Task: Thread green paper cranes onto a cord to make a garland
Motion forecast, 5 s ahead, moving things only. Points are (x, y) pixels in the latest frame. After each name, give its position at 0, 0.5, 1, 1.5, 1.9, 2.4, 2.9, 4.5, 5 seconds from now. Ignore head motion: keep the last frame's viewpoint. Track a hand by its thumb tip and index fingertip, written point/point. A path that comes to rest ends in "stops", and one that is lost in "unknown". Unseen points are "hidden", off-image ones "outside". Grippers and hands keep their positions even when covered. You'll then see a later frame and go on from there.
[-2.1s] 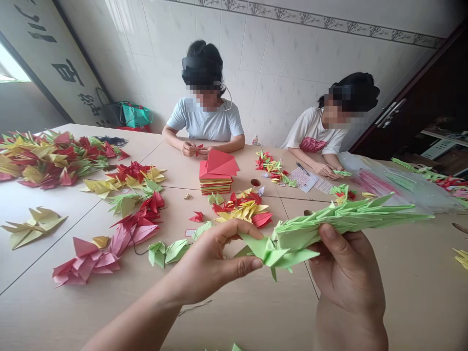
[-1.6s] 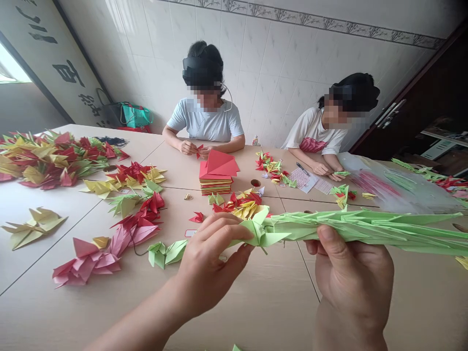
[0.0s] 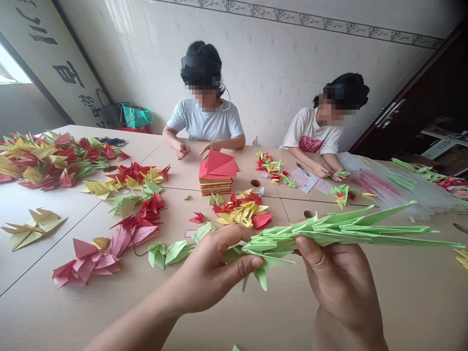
tightly stacked green paper crane garland: (329, 234) (331, 241) (331, 244) (345, 237) (348, 237) (349, 237) (349, 239) (330, 243) (319, 229)
left hand: (264, 257)/(263, 255) (264, 249)/(258, 260) (265, 250)/(260, 258) (263, 270)/(263, 230) (255, 250)/(258, 228) (252, 239)/(254, 225) (252, 243)/(250, 225) unknown
right hand: (297, 233)/(291, 228) (289, 241)/(293, 237) (283, 237)/(297, 240) (305, 230)/(316, 224) (310, 230)/(321, 224) (309, 231)/(322, 229) (309, 234)/(327, 230) (288, 241)/(302, 242) (286, 233)/(279, 224)

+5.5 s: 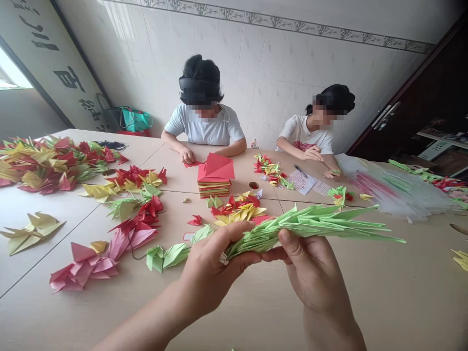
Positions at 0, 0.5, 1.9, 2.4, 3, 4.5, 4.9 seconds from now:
tightly stacked green paper crane garland: (307, 223) (274, 231) (249, 299) (251, 297) (251, 290) (246, 290) (242, 292)
left hand: (255, 253)/(256, 229) (239, 261)/(239, 243) (228, 317)/(230, 281) (228, 311)/(232, 280) (229, 305)/(231, 280) (228, 304)/(231, 280) (229, 308)/(230, 277)
right hand: (279, 229)/(269, 228) (256, 240)/(249, 237) (266, 329)/(263, 328) (289, 309)/(288, 298) (278, 302)/(267, 282) (260, 291)/(258, 278) (250, 314)/(248, 282)

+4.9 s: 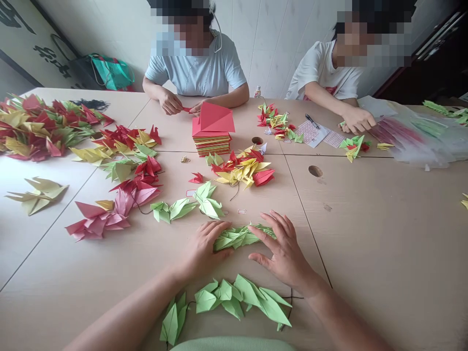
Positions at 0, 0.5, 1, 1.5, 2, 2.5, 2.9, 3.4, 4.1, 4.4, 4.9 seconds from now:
tightly stacked green paper crane garland: (243, 236) (241, 235) (243, 236) (244, 237) (246, 244) (242, 245) (236, 250) (231, 254) (228, 256) (227, 259) (225, 259)
left hand: (232, 248)/(231, 225) (231, 252)/(231, 233) (230, 250)/(221, 241) (223, 246)/(233, 229) (222, 250)/(238, 244) (221, 248)/(235, 238) (222, 253)/(236, 237) (224, 255)/(238, 240) (221, 257)/(233, 238) (223, 261)/(237, 240) (220, 258)/(235, 240)
right hand: (250, 252)/(249, 228) (248, 256)/(246, 231) (257, 249)/(257, 223) (258, 242)/(259, 226) (261, 246)/(254, 239) (245, 260)/(245, 231) (241, 261)/(237, 232) (230, 260)/(231, 241) (226, 264)/(229, 244) (224, 268)/(228, 245) (225, 263)/(225, 246)

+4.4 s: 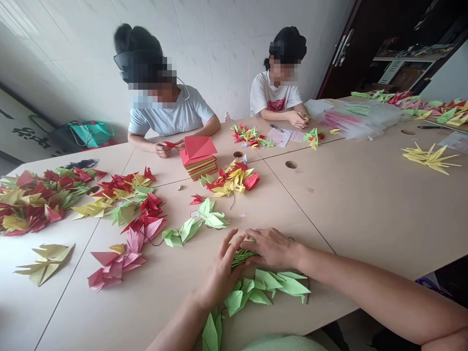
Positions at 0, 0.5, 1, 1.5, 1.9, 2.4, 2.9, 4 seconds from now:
tightly stacked green paper crane garland: (243, 256) (241, 257) (239, 260) (307, 183) (316, 176) (311, 161) (315, 162) (315, 162)
left hand: (241, 260)/(245, 235) (237, 259)/(244, 235) (243, 260)/(240, 234) (235, 248)/(234, 230) (235, 244)/(235, 233) (234, 244)/(236, 236) (235, 242)/(236, 237) outside/(233, 306)
right hand: (243, 265)/(241, 247) (243, 261)/(239, 248) (247, 258)/(243, 254) (306, 186)/(306, 185) (316, 175)/(319, 173) (314, 158)/(319, 156) unknown

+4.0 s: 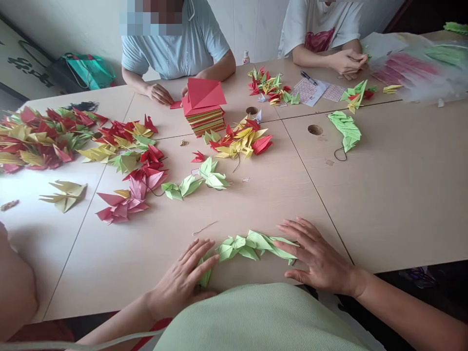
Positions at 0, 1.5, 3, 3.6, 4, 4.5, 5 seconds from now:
loosely strung green paper crane garland: (245, 245) (242, 206) (239, 209) stops
left hand: (213, 286)/(220, 255) (220, 218)/(224, 196) (201, 225)/(192, 202) (197, 224)/(190, 205) (194, 222)/(183, 206) (188, 214)/(191, 205) (202, 224)/(202, 214)
right hand: (285, 272)/(273, 244) (271, 203)/(263, 196) (277, 201)/(274, 191) (284, 199)/(278, 193) stops

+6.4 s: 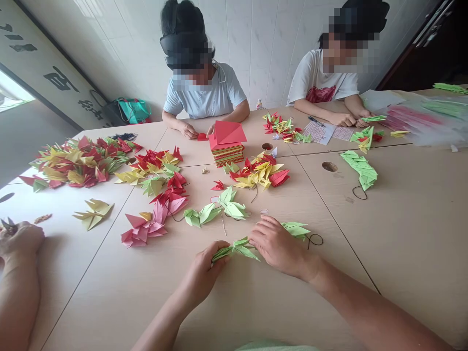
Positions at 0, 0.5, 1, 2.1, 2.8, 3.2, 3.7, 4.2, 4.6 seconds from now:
loosely strung green paper crane garland: (252, 246) (251, 248) (256, 241) (264, 235) (273, 238) (275, 234) (277, 229) (257, 217) (251, 216)
left hand: (228, 256)/(231, 251) (232, 258)/(234, 248) (234, 256)/(236, 238) (251, 247)/(255, 241) (268, 248)/(273, 230) (267, 238)/(270, 227) (279, 229)/(277, 216) (256, 210)/(261, 202) (251, 203)/(248, 203)
right hand: (255, 239)/(252, 248) (252, 244)/(250, 252) (285, 248)/(275, 225) (290, 231)/(282, 228) (292, 252)/(275, 231) (289, 229)/(280, 231) (288, 218)/(282, 220) (259, 205)/(256, 202) (254, 218)/(259, 212)

